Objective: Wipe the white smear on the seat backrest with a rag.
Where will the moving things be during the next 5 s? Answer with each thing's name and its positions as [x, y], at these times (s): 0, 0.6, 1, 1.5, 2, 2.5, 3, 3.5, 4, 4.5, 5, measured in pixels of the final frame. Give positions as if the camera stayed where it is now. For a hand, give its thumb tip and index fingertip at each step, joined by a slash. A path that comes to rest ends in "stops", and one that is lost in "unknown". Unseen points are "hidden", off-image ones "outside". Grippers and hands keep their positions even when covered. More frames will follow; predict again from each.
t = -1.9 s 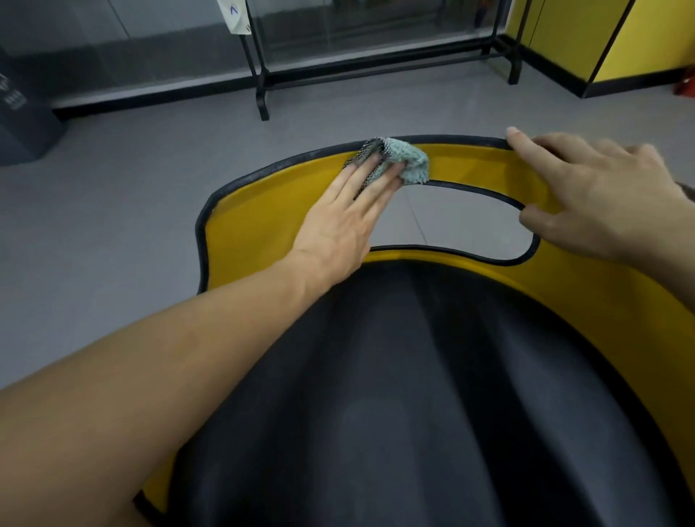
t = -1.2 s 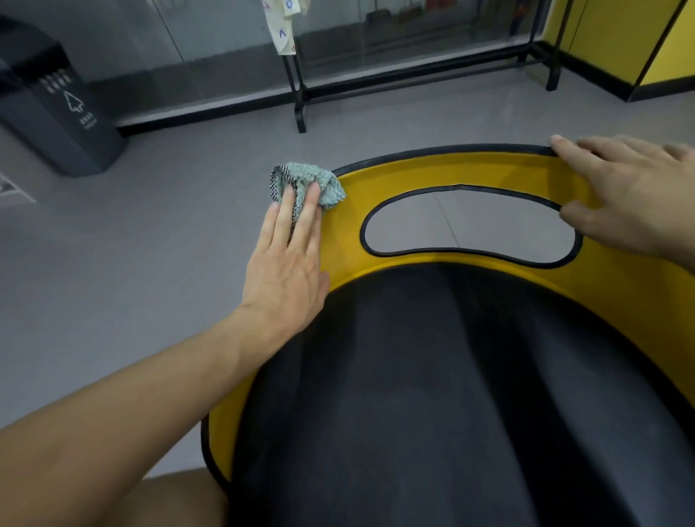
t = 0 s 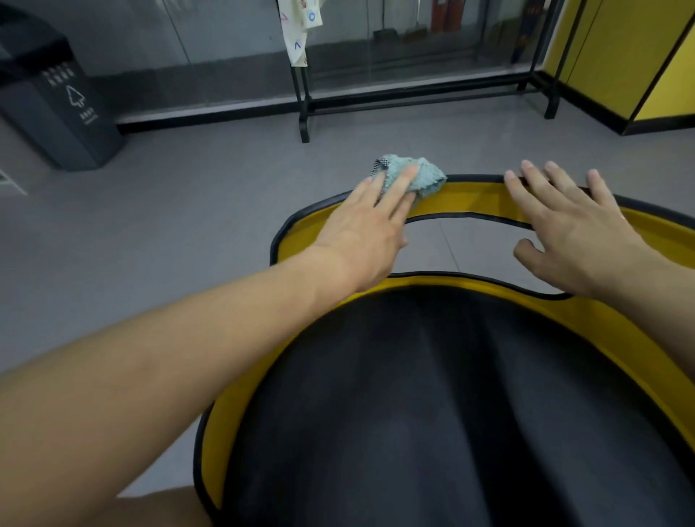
light teal rag: [408, 178] [416, 178] [337, 204] [424, 176] [345, 199] [516, 177] [314, 211] [458, 172] [371, 192] [553, 173] [456, 175]
left hand: [412, 232]/[412, 176] [425, 228]/[422, 176] [343, 248]/[343, 197] [430, 227]/[431, 176] [348, 241]/[351, 181] [520, 218]/[532, 156] [321, 249]/[315, 195] [473, 233]/[472, 167] [379, 235]/[382, 171] [561, 224]/[590, 166] [459, 212]/[478, 153]
right hand: [516, 238]/[514, 169] [510, 234]/[512, 165] [513, 232]/[512, 165] [514, 233]/[511, 166] [543, 233]/[533, 168] [637, 257]/[631, 177] [474, 234]/[469, 168] [544, 218]/[545, 154] [554, 224]/[552, 160] [613, 236]/[608, 171] [642, 246]/[639, 176]

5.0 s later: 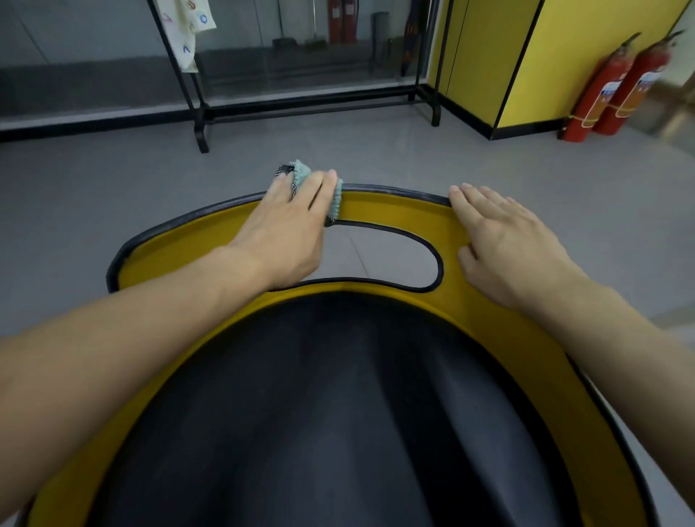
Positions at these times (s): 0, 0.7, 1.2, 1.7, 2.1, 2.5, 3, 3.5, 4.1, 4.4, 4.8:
light teal rag: [309, 186] [432, 192] [553, 226] [454, 199] [561, 227] [469, 197] [572, 334] [508, 400] [411, 358] [299, 357] [490, 415]
left hand: [319, 222]/[327, 164] [417, 226]/[452, 169] [539, 289]/[596, 227] [452, 229]/[463, 177] [538, 288]/[585, 231] [464, 236]/[486, 184] [569, 410]/[624, 344] [505, 474]/[526, 411] [254, 467]/[282, 427] [193, 445]/[214, 399] [202, 443]/[206, 396]
right hand: [464, 240]/[455, 181] [526, 276]/[534, 218] [567, 318]/[554, 247] [571, 313]/[569, 232] [596, 354]/[585, 273] [592, 384]/[582, 307] [613, 460]/[599, 373] [585, 506]/[532, 408] [369, 374]/[408, 335] [273, 384]/[285, 338] [473, 436]/[483, 395]

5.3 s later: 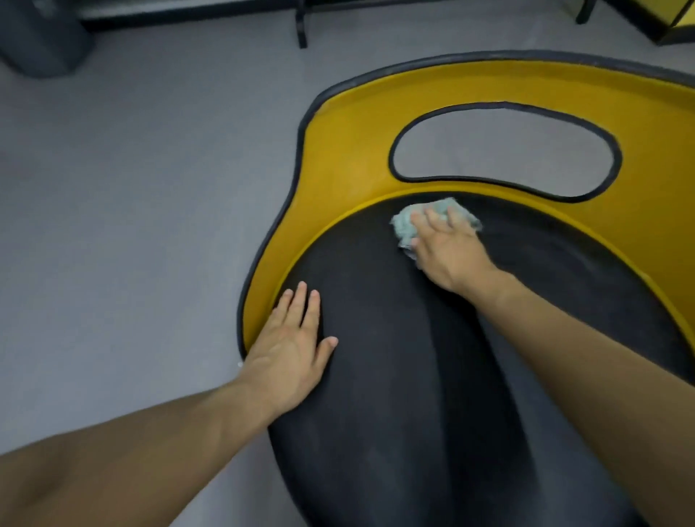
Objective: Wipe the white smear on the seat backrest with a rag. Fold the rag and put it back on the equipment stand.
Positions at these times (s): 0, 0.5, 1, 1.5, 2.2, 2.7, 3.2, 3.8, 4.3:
light teal rag: [433, 225] [304, 324] [334, 324] [550, 489] [431, 344] [455, 340] [481, 313] [454, 310] [513, 206]
left hand: [334, 324]/[311, 278] [316, 407]/[286, 343] [277, 368]/[277, 304] [352, 403]/[341, 337] [384, 362]/[383, 312] [427, 344]/[424, 328] [450, 308]/[443, 291] [441, 278]/[440, 275] [442, 195]/[439, 186]
right hand: [417, 240]/[420, 223] [304, 347]/[286, 314] [337, 352]/[317, 327] [555, 523]/[542, 469] [422, 357]/[424, 314] [503, 351]/[502, 352] [539, 321]/[527, 298] [494, 286]/[485, 283] [583, 207]/[579, 199]

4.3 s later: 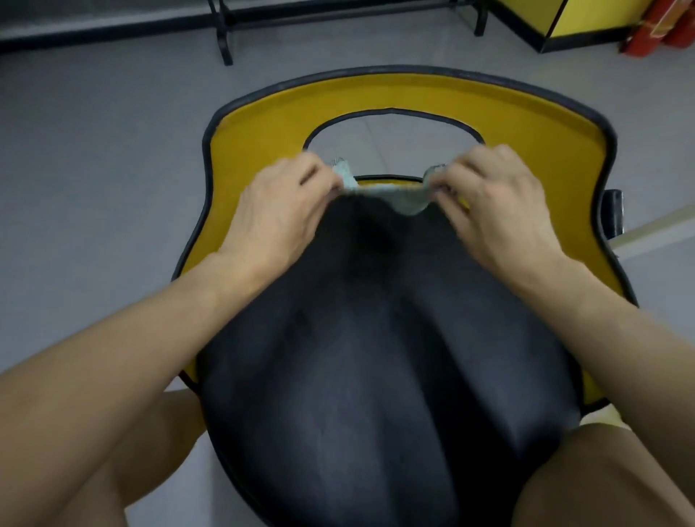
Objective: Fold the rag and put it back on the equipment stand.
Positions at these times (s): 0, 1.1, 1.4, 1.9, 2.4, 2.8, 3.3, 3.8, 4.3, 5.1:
light teal rag: [389, 193] [378, 272] [385, 272] [390, 278] [361, 298] [367, 288] [373, 267] [374, 286] [374, 300] [584, 154]
left hand: [330, 191]/[330, 183] [331, 289]/[341, 264] [303, 282]/[319, 251] [292, 313]/[319, 291] [297, 381]/[321, 353] [326, 347]/[332, 310] [355, 295]/[365, 258] [362, 325]/[364, 285] [371, 275]/[374, 251] [559, 133]/[557, 120]
right hand: [438, 188]/[438, 183] [401, 309]/[402, 265] [318, 328]/[315, 292] [333, 356]/[341, 316] [362, 375]/[353, 355] [377, 357]/[385, 313] [369, 316]/[380, 268] [379, 328]/[379, 286] [388, 280]/[381, 264] [621, 139]/[609, 118]

